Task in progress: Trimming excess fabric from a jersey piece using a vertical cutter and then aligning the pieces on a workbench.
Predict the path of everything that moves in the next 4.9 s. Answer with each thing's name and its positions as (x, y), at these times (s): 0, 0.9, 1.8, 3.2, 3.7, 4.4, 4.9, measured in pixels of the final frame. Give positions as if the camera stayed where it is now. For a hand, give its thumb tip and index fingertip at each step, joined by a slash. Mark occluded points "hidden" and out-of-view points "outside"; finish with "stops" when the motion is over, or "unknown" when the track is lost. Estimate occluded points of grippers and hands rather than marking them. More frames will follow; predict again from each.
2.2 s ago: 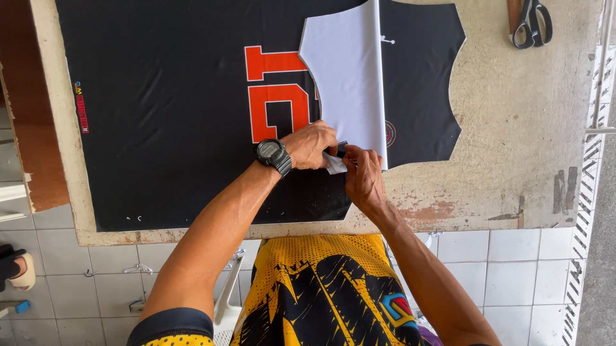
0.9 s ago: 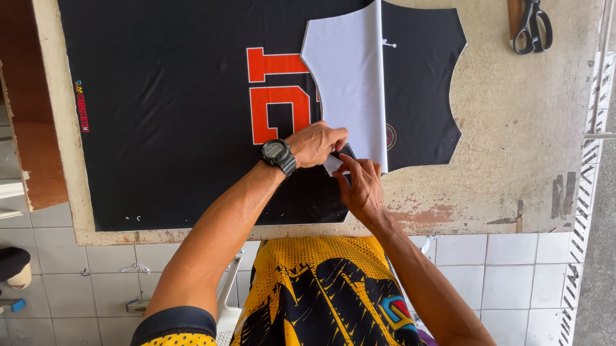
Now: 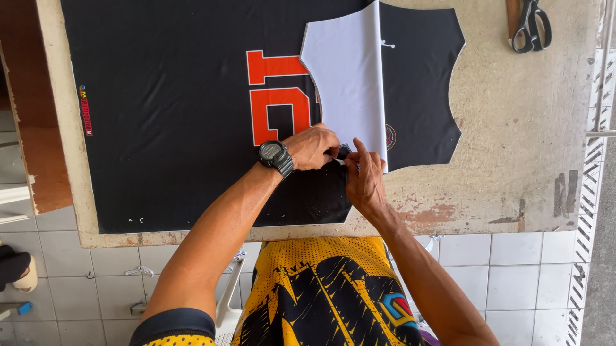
stack of black number 12 jersey panels: (272, 106) (276, 101) (272, 100) (264, 106) (265, 104) (302, 107) (303, 98)
left hand: (330, 159)/(332, 158) (342, 150)/(349, 149) (315, 127)/(316, 116) (319, 162)/(320, 149) (322, 156)/(318, 147) (339, 162)/(331, 152) (425, 175)/(422, 165)
right hand: (347, 162)/(356, 141) (343, 161)/(360, 128) (368, 144)/(376, 140) (435, 260)/(426, 248) unknown

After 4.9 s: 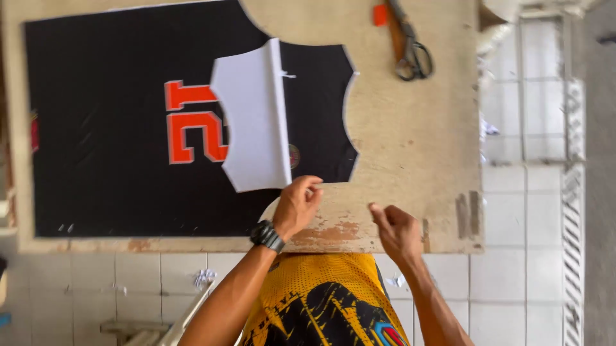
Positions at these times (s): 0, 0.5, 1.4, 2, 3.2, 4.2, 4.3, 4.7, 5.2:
stack of black number 12 jersey panels: (193, 117) (184, 130) (177, 133) (182, 127) (192, 116) stops
left hand: (319, 190)/(319, 181) (292, 196)/(289, 188) (211, 217)/(210, 217) (274, 194)/(276, 188) (322, 151)/(324, 158) (326, 163)/(325, 156) stops
right hand: (370, 208)/(380, 227) (361, 184)/(360, 178) (291, 182)/(291, 169) (343, 175)/(359, 181) (327, 168)/(331, 172) (346, 177)/(347, 177) (345, 177)/(349, 173) (334, 173)/(336, 175) (330, 170)/(332, 173)

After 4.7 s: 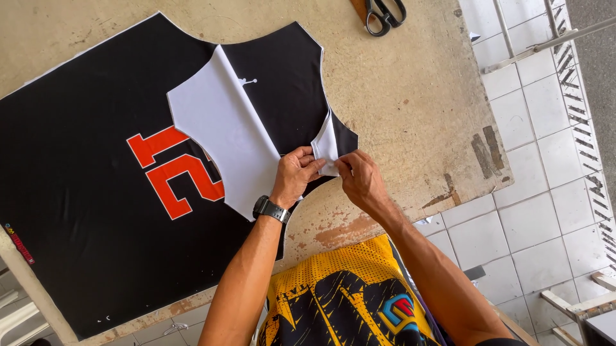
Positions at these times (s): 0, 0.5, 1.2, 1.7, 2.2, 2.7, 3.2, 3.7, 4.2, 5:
stack of black number 12 jersey panels: (171, 171) (172, 171) (174, 171) (173, 172) (177, 173) (166, 172) (161, 174) (159, 174) (157, 176) (162, 167)
left hand: (326, 159)/(322, 150) (326, 159)/(322, 151) (323, 158)/(321, 151) (323, 158)/(321, 151) (339, 162)/(338, 149) (232, 209)/(230, 199) (204, 225)/(205, 215) (209, 214)/(210, 204) (204, 219)/(205, 210) (194, 234)/(194, 224)
right hand: (338, 164)/(341, 165) (333, 163)/(336, 165) (351, 162)/(351, 159) (357, 165)/(359, 162) (375, 166)/(378, 162) (288, 205)/(288, 201) (250, 207)/(255, 207) (248, 213)/(252, 212) (249, 212)/(251, 209) (262, 201)/(264, 197)

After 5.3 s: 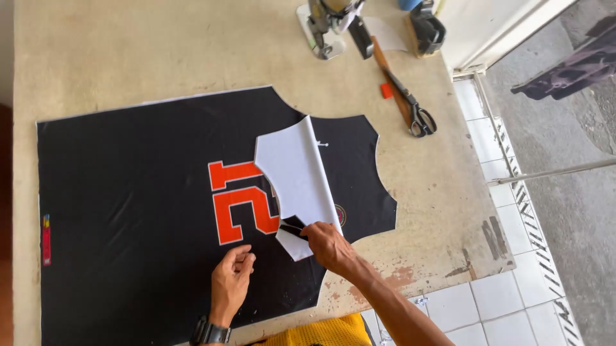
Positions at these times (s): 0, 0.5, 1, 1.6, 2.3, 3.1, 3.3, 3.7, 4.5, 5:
stack of black number 12 jersey panels: (226, 197) (234, 193) (235, 193) (234, 193) (232, 194) (233, 195) (238, 195) (236, 196) (250, 193) (272, 184)
left hand: (253, 253)/(252, 245) (252, 255)/(249, 246) (247, 257)/(245, 247) (247, 256)/(245, 247) (250, 255)/(248, 246) (293, 222)/(292, 228) (303, 213)/(294, 220) (292, 242)/(281, 228) (320, 208)/(322, 195) (363, 139)/(381, 133)
right hand: (310, 230)/(308, 232) (296, 249)/(302, 247) (306, 238)/(308, 235) (299, 246)/(304, 245) (297, 250)/(302, 246) (306, 239)/(303, 234) (305, 246)/(303, 243) (314, 245)/(314, 240) (381, 229)/(383, 225) (400, 209)/(409, 199)

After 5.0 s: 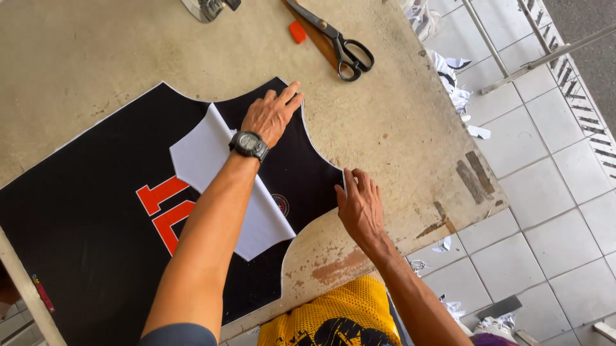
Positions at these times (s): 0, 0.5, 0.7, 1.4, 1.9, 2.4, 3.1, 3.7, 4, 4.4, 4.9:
stack of black number 12 jersey panels: (173, 211) (166, 211) (161, 211) (145, 228) (137, 225) (165, 217) (174, 215) (176, 214) (167, 217) stops
left hand: (280, 113)/(299, 97) (279, 103)/(287, 97) (274, 97)/(284, 93) (186, 151)/(198, 143) (197, 146)/(202, 138) (288, 96)/(288, 86) (186, 166)/(189, 155) (197, 172)/(209, 163) (197, 172)/(209, 166) (201, 166)/(208, 163) (228, 118)/(239, 108)
right hand: (337, 186)/(346, 171) (335, 182)/(341, 176) (337, 183)/(343, 173) (242, 237)/(237, 230) (244, 233)/(235, 225) (338, 185)/(344, 170) (278, 226)/(274, 221) (242, 240)/(248, 240) (258, 215)/(261, 211) (262, 202)/(254, 197) (305, 207)/(312, 190)

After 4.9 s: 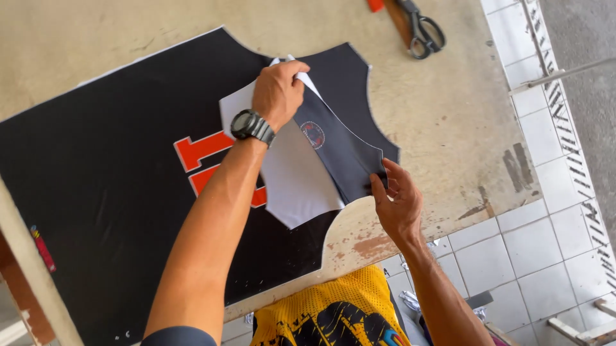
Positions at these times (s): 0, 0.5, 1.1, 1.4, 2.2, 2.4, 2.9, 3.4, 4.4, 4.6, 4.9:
stack of black number 12 jersey panels: (212, 175) (222, 170) (221, 169) (217, 171) (213, 167) (213, 167) (213, 167) (213, 167) (213, 174) (215, 174) (226, 165)
curved cardboard neckline template: hidden hidden hidden hidden outside outside outside (351, 113) stops
left hand: (295, 79)/(308, 70) (353, 69)/(357, 64) (353, 65)/(360, 62) (260, 93)/(257, 88) (219, 217)/(210, 212) unknown
right hand: (373, 178)/(382, 162) (396, 172)/(405, 156) (390, 179)/(397, 163) (327, 215)/(316, 207) outside outside outside (371, 92)/(372, 81) (312, 195)/(316, 191) (339, 179)/(333, 175) (373, 169)/(373, 163)

